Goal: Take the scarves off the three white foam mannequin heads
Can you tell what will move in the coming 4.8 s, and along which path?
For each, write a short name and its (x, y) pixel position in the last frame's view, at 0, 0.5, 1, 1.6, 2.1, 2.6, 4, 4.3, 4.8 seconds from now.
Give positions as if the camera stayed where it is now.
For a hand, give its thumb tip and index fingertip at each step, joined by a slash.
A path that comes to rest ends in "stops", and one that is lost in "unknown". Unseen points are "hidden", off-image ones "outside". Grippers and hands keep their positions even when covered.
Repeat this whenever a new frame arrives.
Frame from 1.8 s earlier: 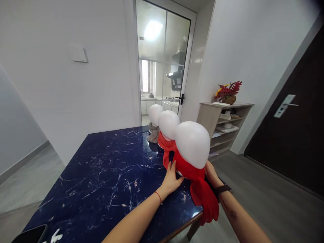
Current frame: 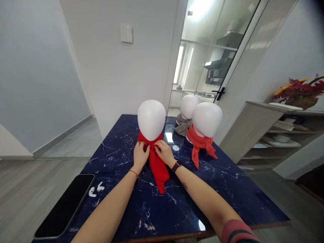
bright red scarf: (155, 156) (154, 159) (152, 157) (153, 158) (148, 155) (148, 155) (149, 150) (152, 152) (150, 147)
left hand: (148, 146)/(147, 146) (147, 150)/(147, 149) (145, 148)/(145, 146) (148, 148)/(147, 148) (134, 148)/(137, 147) (131, 145)/(136, 148) (134, 148)/(135, 139) (143, 146)/(139, 142) (146, 148)/(140, 143)
right hand: (157, 146)/(154, 145) (152, 150)/(151, 149) (153, 148)/(153, 149) (155, 147)/(154, 149) (156, 146)/(155, 148) (157, 146)/(159, 152) unknown

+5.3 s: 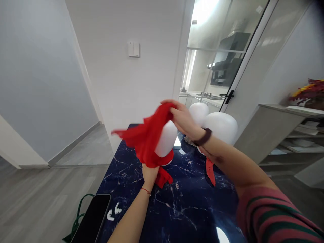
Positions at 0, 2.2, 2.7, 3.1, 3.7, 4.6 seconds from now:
white foam mannequin head: (166, 140) (164, 137) (156, 127) (121, 117) (127, 123) (134, 115)
bright red scarf: (148, 138) (175, 169) (191, 156) (161, 160) (159, 130) (159, 132)
left hand: (158, 163)/(153, 157) (167, 154)/(152, 144) (160, 145)/(154, 139) (133, 135)/(128, 128) (133, 135)/(128, 132) (139, 131)/(128, 127)
right hand: (169, 108)/(163, 102) (177, 175)/(178, 160) (197, 154)/(196, 150) (164, 158)/(169, 146) (158, 131)/(162, 124) (194, 180)/(189, 178)

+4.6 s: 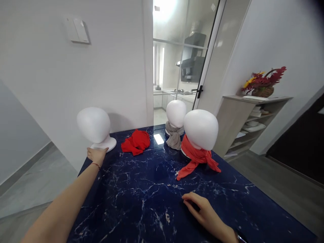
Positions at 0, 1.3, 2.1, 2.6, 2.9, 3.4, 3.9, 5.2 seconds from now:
white foam mannequin head: (200, 132) (188, 139) (138, 166) (139, 168) stops
coral scarf: (198, 157) (189, 166) (146, 197) (148, 199) (149, 199) (148, 195) (144, 189) (142, 190)
left hand: (108, 148)/(90, 146) (177, 199)/(169, 181) (133, 197)/(125, 188) (133, 214)/(130, 207) (141, 225)/(142, 210) (142, 218)/(144, 212) (125, 218)/(126, 220) (100, 231)/(107, 214)
right hand: (187, 204)/(181, 202) (205, 158)/(201, 155) (159, 186)/(161, 182) (167, 184)/(164, 183) (167, 190)/(166, 187) (162, 195)/(162, 190) (171, 178)/(172, 177) unknown

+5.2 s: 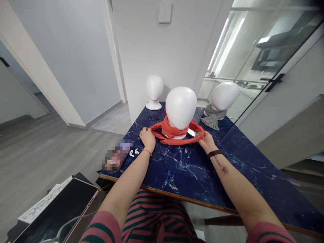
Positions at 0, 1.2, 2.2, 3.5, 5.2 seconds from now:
white foam mannequin head: (180, 111) (180, 111) (180, 111) (180, 116) (173, 107)
coral scarf: (173, 132) (170, 132) (190, 145) (153, 103) (220, 133)
left hand: (150, 133)/(153, 130) (162, 135)/(161, 124) (167, 137)/(163, 131) (177, 134)/(168, 123) (174, 123)/(166, 113)

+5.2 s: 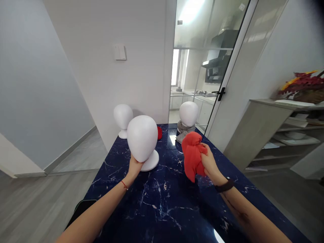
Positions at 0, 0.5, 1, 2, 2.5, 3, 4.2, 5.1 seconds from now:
white foam mannequin head: (143, 141) (112, 135) stops
coral scarf: (194, 155) (149, 151) (148, 149) (137, 158) stops
white foam mannequin head: (188, 116) (188, 116) (188, 116) (188, 116) (188, 116) (180, 129) (157, 156) (156, 161)
gray scarf: (183, 132) (183, 132) (183, 132) (183, 132) (183, 133) (188, 149) (164, 195) (162, 201)
left hand: (147, 157)/(137, 147) (117, 147)/(109, 141) (116, 154)/(107, 151) (175, 177)/(179, 180) (175, 177)/(177, 179) (169, 163)/(168, 155) (152, 191)/(160, 184) (156, 194)/(159, 188)
right hand: (197, 150)/(198, 144) (143, 162)/(143, 154) (147, 169)/(142, 158) (191, 133)/(194, 133) (191, 125)/(191, 125) (198, 138)/(195, 137) (171, 172)/(170, 174) (166, 177)/(163, 176)

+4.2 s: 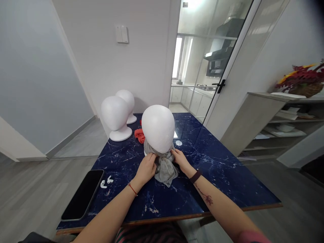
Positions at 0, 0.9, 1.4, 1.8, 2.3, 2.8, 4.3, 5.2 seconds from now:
gray scarf: (164, 163) (162, 167) (158, 165) (159, 165) (155, 163) (157, 166) (161, 166) (162, 168)
left hand: (153, 164)/(159, 158) (156, 166)/(158, 162) (143, 160)/(148, 152) (148, 158)/(150, 157) (140, 155)/(140, 153) (137, 153)/(136, 149) (150, 160)/(148, 153) (156, 159)/(158, 160)
right hand: (170, 150)/(169, 152) (165, 153)/(163, 152) (166, 152)/(166, 152) (165, 155)/(164, 153) (166, 153)/(168, 156) (173, 146)/(173, 150) (181, 149)/(180, 147) (182, 143)/(179, 145)

